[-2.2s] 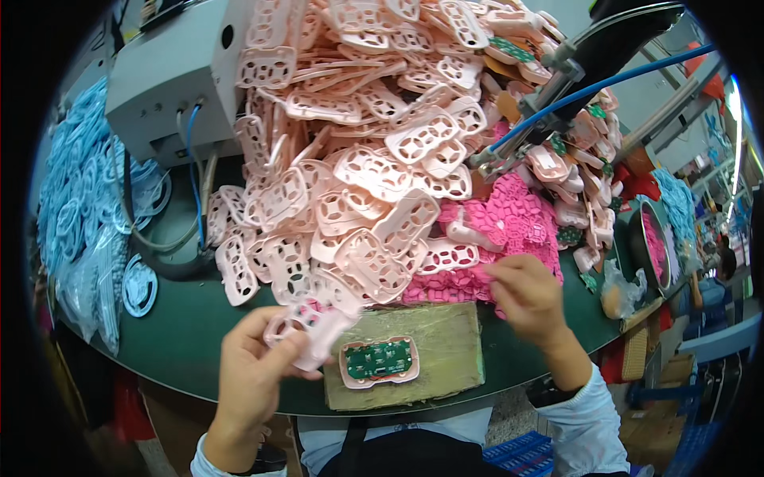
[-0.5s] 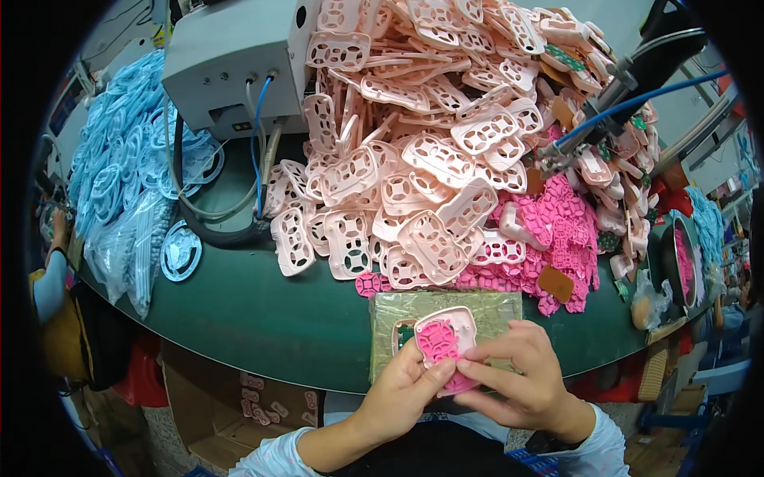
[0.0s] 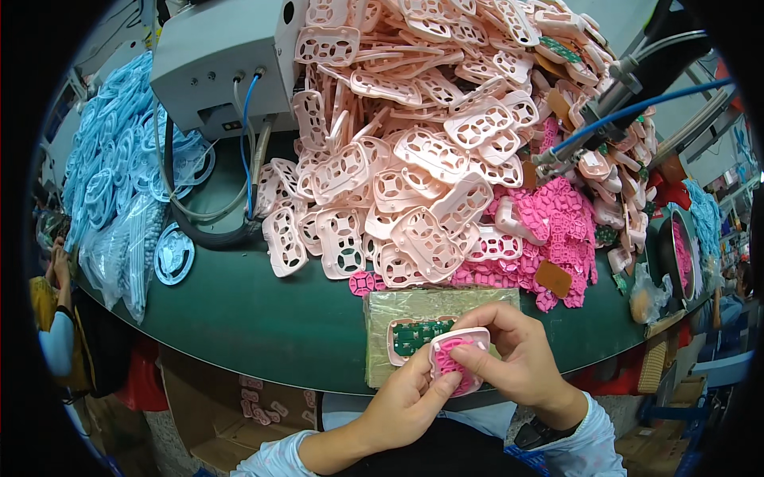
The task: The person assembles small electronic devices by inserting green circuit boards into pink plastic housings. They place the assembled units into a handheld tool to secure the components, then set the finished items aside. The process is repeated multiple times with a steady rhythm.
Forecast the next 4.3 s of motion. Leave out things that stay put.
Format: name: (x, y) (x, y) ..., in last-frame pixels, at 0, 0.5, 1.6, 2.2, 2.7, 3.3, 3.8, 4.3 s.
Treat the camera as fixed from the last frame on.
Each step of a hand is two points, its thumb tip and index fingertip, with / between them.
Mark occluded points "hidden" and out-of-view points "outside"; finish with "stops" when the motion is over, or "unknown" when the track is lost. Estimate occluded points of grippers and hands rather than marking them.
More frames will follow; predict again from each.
pale pink perforated front cover: (460, 359) (459, 353) (446, 392) (421, 386) (433, 338) (443, 336) (453, 324) (433, 342)
magenta button pad: (455, 363) (453, 353) (446, 400) (428, 387) (439, 334) (447, 329) (455, 316) (436, 336)
left hand: (453, 374)/(463, 340) (450, 373)/(460, 353) (412, 409)/(423, 401) (425, 397)/(423, 357) (412, 364)/(406, 308) (396, 365)/(370, 286) (404, 377)/(394, 302) (408, 373)/(399, 309)
right hand: (457, 354)/(456, 328) (462, 339)/(467, 314) (462, 398)/(457, 352) (454, 417)/(453, 358) (454, 379)/(439, 346) (471, 368)/(450, 337) (481, 355)/(458, 327) (471, 366)/(441, 345)

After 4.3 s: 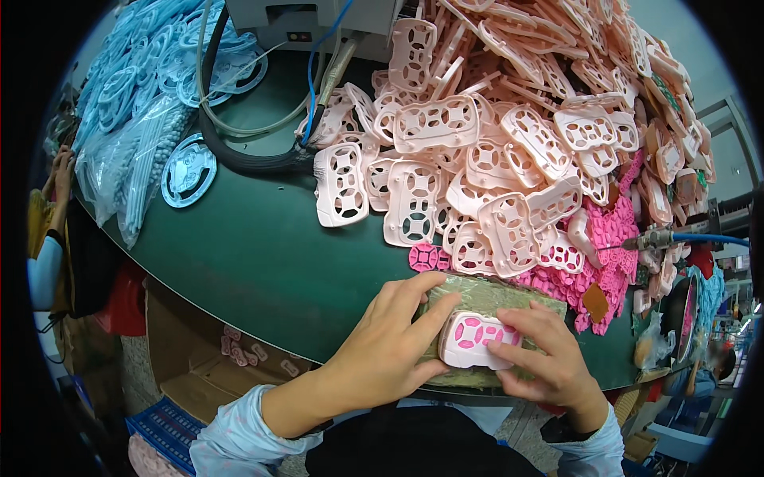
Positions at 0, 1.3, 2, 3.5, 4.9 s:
pale pink perforated front cover: (480, 340) (493, 406) (515, 411) (481, 377) hidden
magenta button pad: (486, 334) (495, 414) hidden hidden hidden
pale pink back housing: (475, 343) (488, 390) (503, 399) (480, 352) (501, 332)
black power screwdriver with blue hose: (716, 223) (716, 223) (716, 223) (716, 223) (690, 383)
left hand: (442, 367)/(459, 298) (462, 413)/(476, 369) (482, 413)/(512, 380) (473, 378)/(469, 333) (505, 370)/(516, 343)
right hand: (504, 371)/(490, 345) (521, 417)/(516, 374) (493, 428)/(522, 373) (503, 359)/(497, 333) unknown

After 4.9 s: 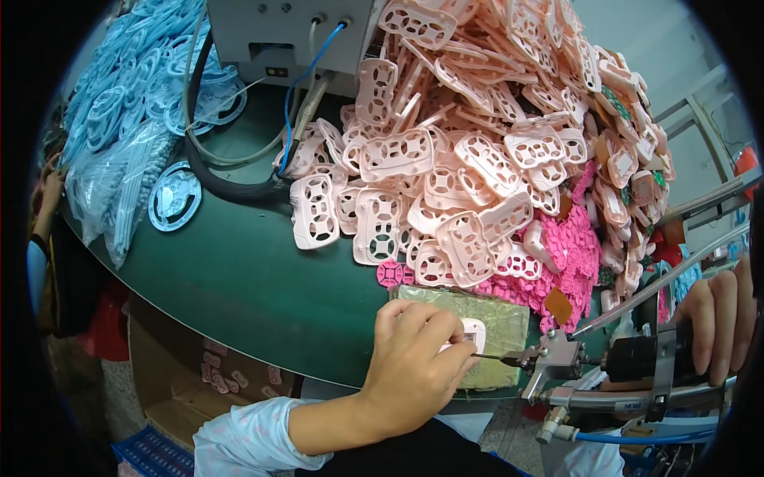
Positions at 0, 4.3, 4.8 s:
pale pink perforated front cover: hidden (447, 351) (460, 367)
pale pink back housing: (463, 336) (447, 342) (463, 377)
black power screwdriver with blue hose: (657, 358) hidden (658, 160)
left hand: (470, 369)/(476, 343) (419, 365)/(450, 327) (429, 344)/(459, 344)

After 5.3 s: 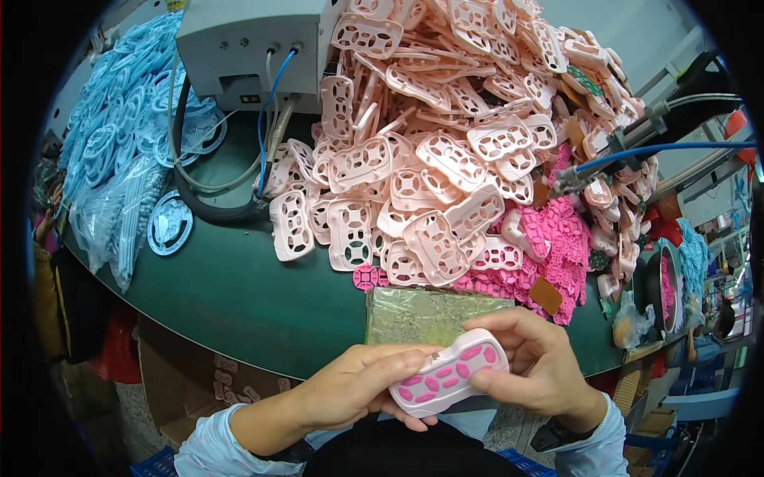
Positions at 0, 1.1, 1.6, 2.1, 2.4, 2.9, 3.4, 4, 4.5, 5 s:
pale pink back housing: hidden (629, 257) (623, 253) (650, 260) (538, 356) (487, 350) (489, 355) (449, 314) (448, 349) (428, 342)
green circuit board: hidden hidden hidden (619, 272) (515, 404) hidden hidden (452, 368) (481, 370) (446, 341)
left hand: (419, 359)/(449, 354) (282, 395)/(288, 379) (301, 394)/(310, 378) (372, 391)/(383, 371) (463, 389)/(471, 352) (470, 378)/(465, 363) (474, 390)/(462, 371) (448, 345)/(443, 316) (443, 342)/(457, 308) (414, 364)/(418, 340)
right hand: (475, 378)/(467, 324) (607, 276)/(620, 267) (626, 264)/(632, 251) (669, 266)/(662, 258) (545, 342)/(531, 317) (492, 350)/(468, 323) (481, 359)/(467, 329) (468, 372)/(469, 351) (503, 375)/(495, 358) (464, 349)/(455, 318)

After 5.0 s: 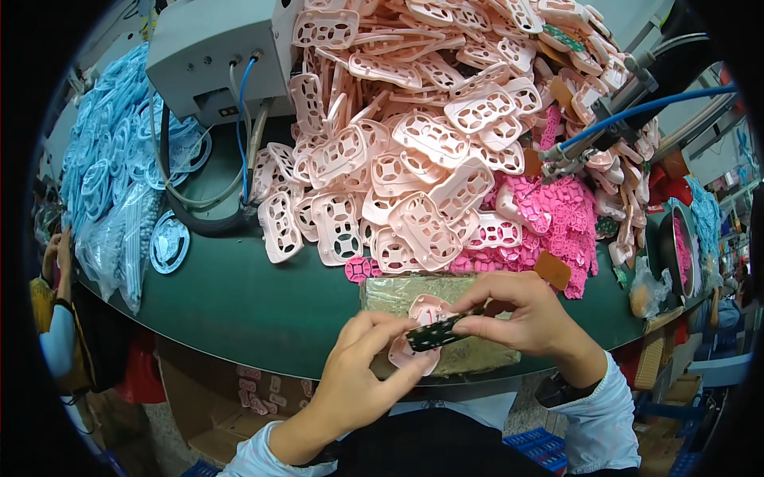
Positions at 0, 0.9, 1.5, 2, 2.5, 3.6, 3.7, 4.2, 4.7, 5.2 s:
pale pink back housing: (420, 334) (406, 367) (409, 330) (412, 330) (405, 334) (415, 346) stops
green circuit board: (442, 330) (413, 334) (406, 350) (415, 337) (407, 361) (418, 347) stops
left hand: (412, 357)/(414, 331) (394, 354)/(388, 322) (384, 361)/(379, 348) (377, 339)/(381, 328) (381, 359)/(383, 349) (400, 383)/(408, 341) (401, 382)/(408, 341) (399, 379)/(407, 348) (396, 381)/(407, 361) (399, 384)/(415, 364)
right hand: (462, 337)/(449, 305) (435, 377)/(434, 355) (439, 366)/(435, 354) (446, 351)/(444, 337) (447, 354)/(436, 346) (454, 361)/(439, 345) (453, 363)/(438, 348) (454, 366)/(439, 347) (455, 368)/(441, 350) (472, 382)/(458, 368)

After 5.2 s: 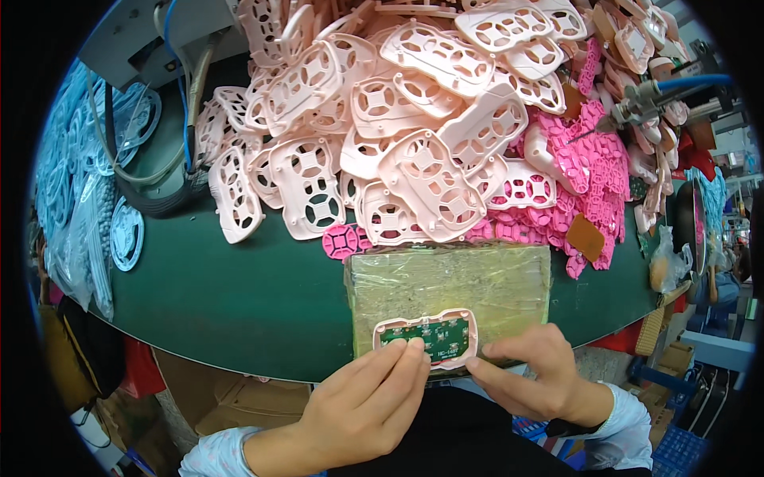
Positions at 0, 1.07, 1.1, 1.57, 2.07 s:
right hand: (487, 377)/(473, 367) (475, 381)/(457, 361) (474, 380)/(457, 362) (471, 383)/(459, 366) (485, 381)/(479, 350)

